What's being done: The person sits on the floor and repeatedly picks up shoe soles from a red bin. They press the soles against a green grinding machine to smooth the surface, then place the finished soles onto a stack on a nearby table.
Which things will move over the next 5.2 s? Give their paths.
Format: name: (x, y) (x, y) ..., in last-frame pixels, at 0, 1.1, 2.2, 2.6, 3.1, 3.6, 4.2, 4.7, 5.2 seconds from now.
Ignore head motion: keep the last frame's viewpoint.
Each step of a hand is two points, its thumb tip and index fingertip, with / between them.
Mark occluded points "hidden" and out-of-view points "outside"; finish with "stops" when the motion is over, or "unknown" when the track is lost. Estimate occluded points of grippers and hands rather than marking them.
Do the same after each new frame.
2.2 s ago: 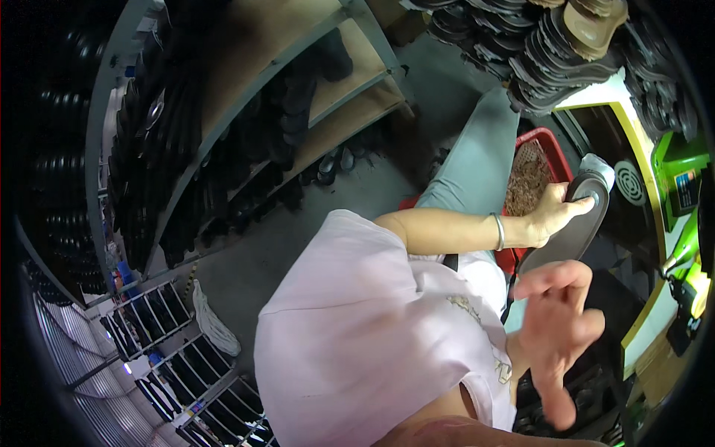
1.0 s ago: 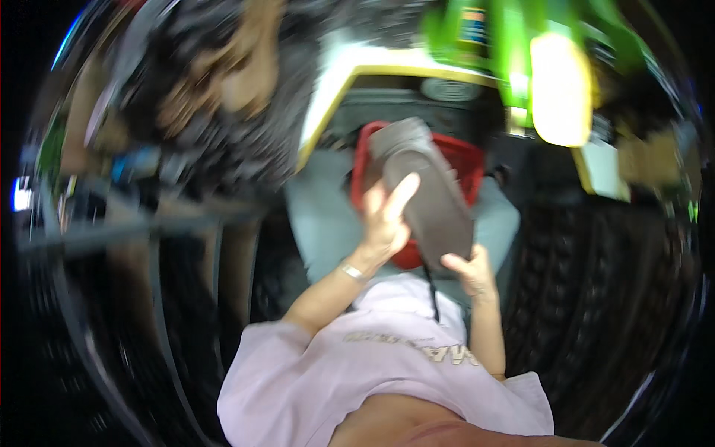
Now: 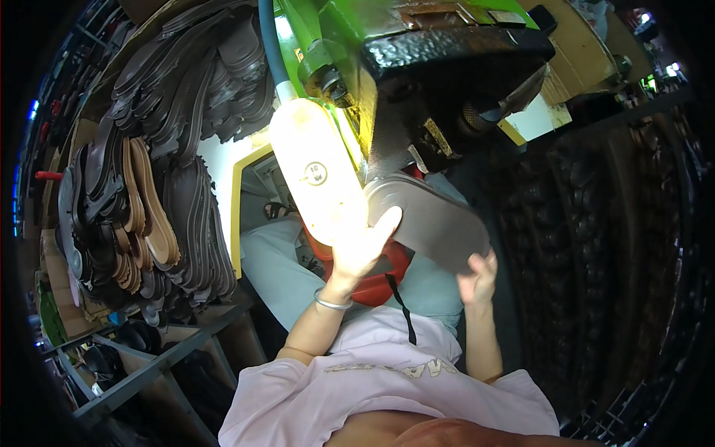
dark brown shoe sole: (427, 221) (383, 246) (342, 222) (349, 232) (431, 197) (333, 237) (406, 250) (411, 125) (410, 49)
dark brown shoe sole: (106, 154) (106, 154) (106, 154) (106, 154) (106, 154) (106, 154) (106, 154) (87, 178) (95, 148)
left hand: (390, 213)/(386, 198) (376, 222)/(375, 203) (303, 223)/(292, 200) (303, 252)/(295, 242) (355, 210)/(350, 196) (269, 236)/(270, 227) (394, 283)/(387, 266) (109, 194)/(86, 200) (102, 149)/(87, 158)
right hand: (472, 257)/(475, 228) (393, 196)/(408, 167) (443, 167)/(438, 149) (429, 178)/(429, 166) (484, 131)/(481, 123) (414, 185)/(414, 174) (410, 191)/(431, 175) (458, 63)/(463, 54) (413, 72)/(429, 66)

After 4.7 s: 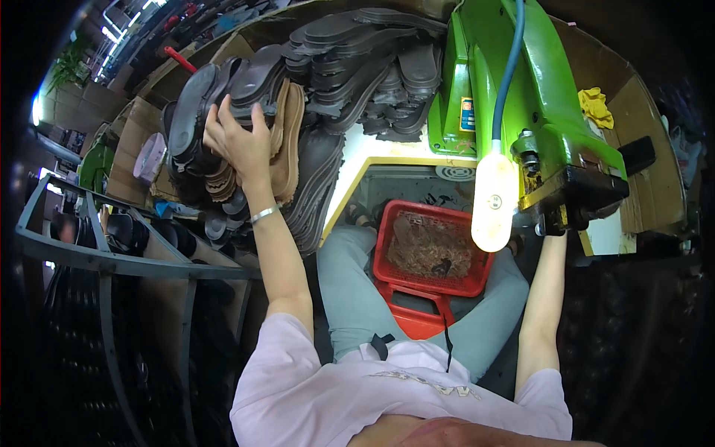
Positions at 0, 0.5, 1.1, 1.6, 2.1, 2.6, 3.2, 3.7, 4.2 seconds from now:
dark brown shoe sole: (522, 192) (538, 136) hidden hidden hidden hidden hidden hidden hidden
dark brown shoe sole: (256, 83) (262, 64) (465, 291) (487, 295) (488, 276) (485, 275) (533, 266) (508, 253) (480, 267)
left hand: (258, 109)/(232, 99) (261, 70)/(239, 67) (420, 280)/(424, 240) (492, 296)/(495, 282) (500, 261)/(499, 252) (482, 253)/(480, 247) (489, 259)/(491, 244) (442, 248)/(450, 231) (397, 285)/(402, 271)
right hand: (572, 166)/(577, 160) (536, 158)/(548, 158) (482, 313)/(485, 288) (468, 339)/(478, 325) (449, 316)/(453, 301) (449, 315)/(454, 301) (580, 263)/(583, 251) (555, 238)/(554, 222) (497, 248)/(509, 226)

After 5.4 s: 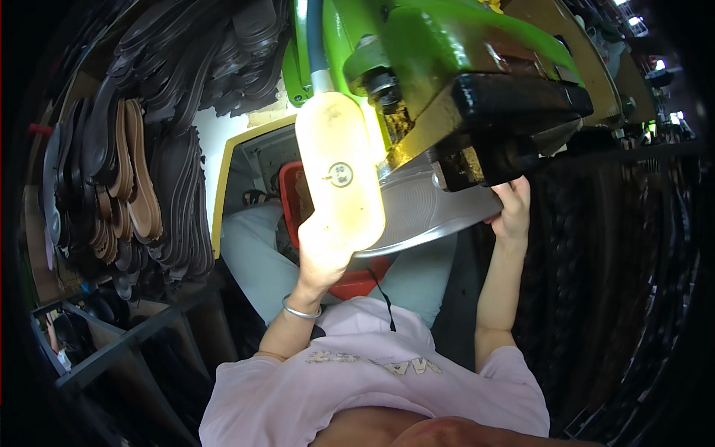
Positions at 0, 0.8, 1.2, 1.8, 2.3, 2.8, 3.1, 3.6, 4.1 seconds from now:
dark brown shoe sole: (416, 210) (364, 261) (424, 249) (459, 66) hidden hidden hidden hidden hidden
tan shoe sole: (121, 152) (121, 152) (121, 152) (138, 164) (101, 253) (404, 236) (393, 237) (448, 206) (399, 206)
left hand: (363, 229)/(354, 200) (353, 291)/(349, 276) (340, 268)/(334, 246) (135, 170)/(119, 179) (119, 282)/(104, 272) (407, 237)/(397, 198) (400, 207)/(395, 189) (403, 212)/(397, 190) (315, 227)/(312, 200)
right hand: (492, 170)/(485, 159) (380, 189)/(380, 174) (458, 187)/(462, 170) (463, 88)/(474, 91) (402, 175)/(394, 173) (418, 271)/(421, 248) (384, 279)/(384, 257) (502, 188)/(506, 175) (448, 168)/(451, 141)

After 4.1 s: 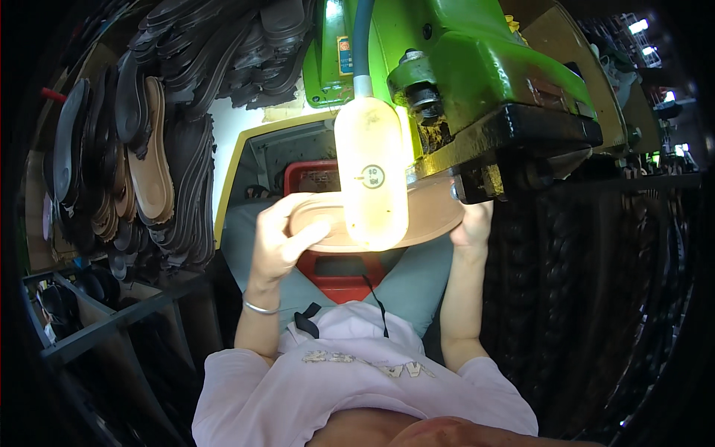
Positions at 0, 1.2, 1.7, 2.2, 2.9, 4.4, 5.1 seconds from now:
tan shoe sole: (408, 215) (430, 246) (414, 221) (369, 254) (509, 99) hidden hidden
tan shoe sole: (152, 160) (152, 160) (152, 160) (152, 160) (156, 149) (392, 246) (432, 218)
left hand: (324, 227)/(323, 200) (383, 222)/(378, 201) (346, 232)/(341, 205) (331, 282)/(324, 273) (174, 173)/(141, 164) (393, 222)/(387, 214) (391, 221)/(388, 197)
right hand: (458, 183)/(463, 156) (471, 291)/(468, 282) (479, 186)/(474, 169) (402, 204)/(407, 187) (547, 145)/(557, 139) (373, 285)/(372, 268) (498, 200)/(498, 191)

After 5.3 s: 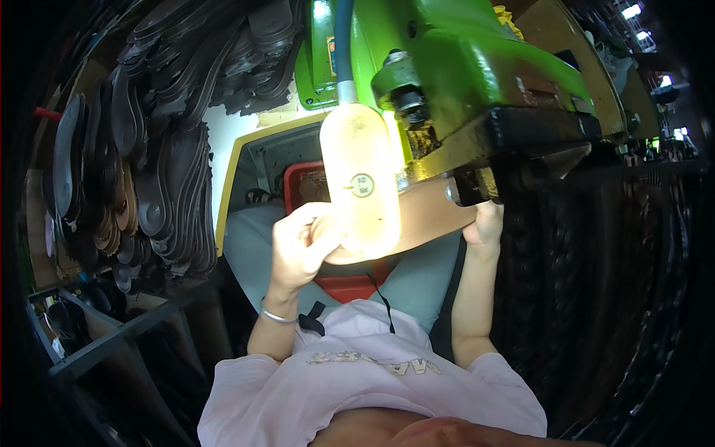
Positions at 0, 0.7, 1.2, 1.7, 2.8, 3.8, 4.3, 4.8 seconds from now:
tan shoe sole: (408, 218) (387, 251) (429, 245) (420, 214) (398, 251) hidden hidden hidden
dark brown shoe sole: hidden hidden hidden (98, 148) hidden (78, 130) (337, 250) (394, 240)
left hand: (340, 230)/(338, 209) (382, 220)/(383, 197) (384, 232)/(379, 210) (373, 223)/(370, 202) (394, 293)/(392, 270) (94, 178)/(93, 164) (312, 236)/(259, 194) (398, 215)/(398, 203)
right hand: (467, 184)/(469, 164) (398, 204)/(421, 177) (460, 281)/(461, 270) (498, 166)/(493, 151) (393, 218)/(406, 192) (432, 145)/(434, 138) (379, 301)/(371, 266) (380, 291)/(378, 271)

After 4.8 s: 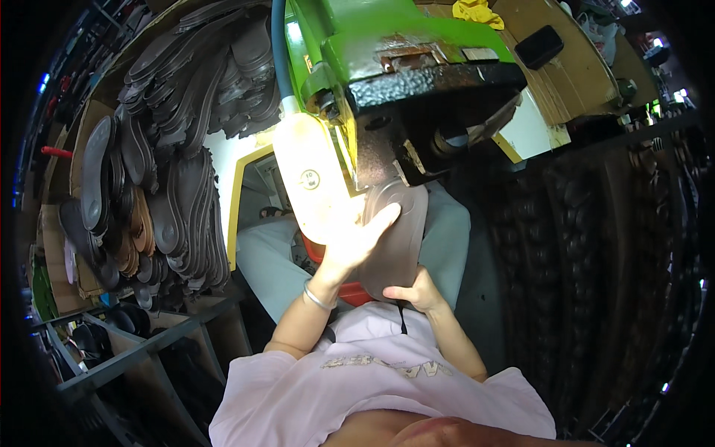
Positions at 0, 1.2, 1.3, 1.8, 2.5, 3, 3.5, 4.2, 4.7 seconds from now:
dark brown shoe sole: (393, 238) (334, 236) (341, 243) (384, 248) (412, 209) (335, 240) (403, 248) (463, 62) (466, 67)
dark brown shoe sole: hidden hidden hidden hidden hidden (121, 171) (123, 167) (125, 162) (262, 273)
left hand: (392, 213)/(391, 202) (288, 243)/(290, 229) (288, 257)/(292, 246) (388, 205)/(384, 200) (368, 232)/(356, 203) (300, 264)/(292, 252) (419, 294)/(416, 273) (131, 184)/(121, 184) (194, 321)/(189, 303)
right hand: (388, 291)/(385, 272) (419, 191)/(422, 163) (402, 196)/(406, 171) (401, 225)/(416, 194) (488, 191)/(484, 176) (395, 203)/(400, 168) (404, 203)/(405, 174) (468, 88)/(482, 87) (430, 178)/(423, 157)

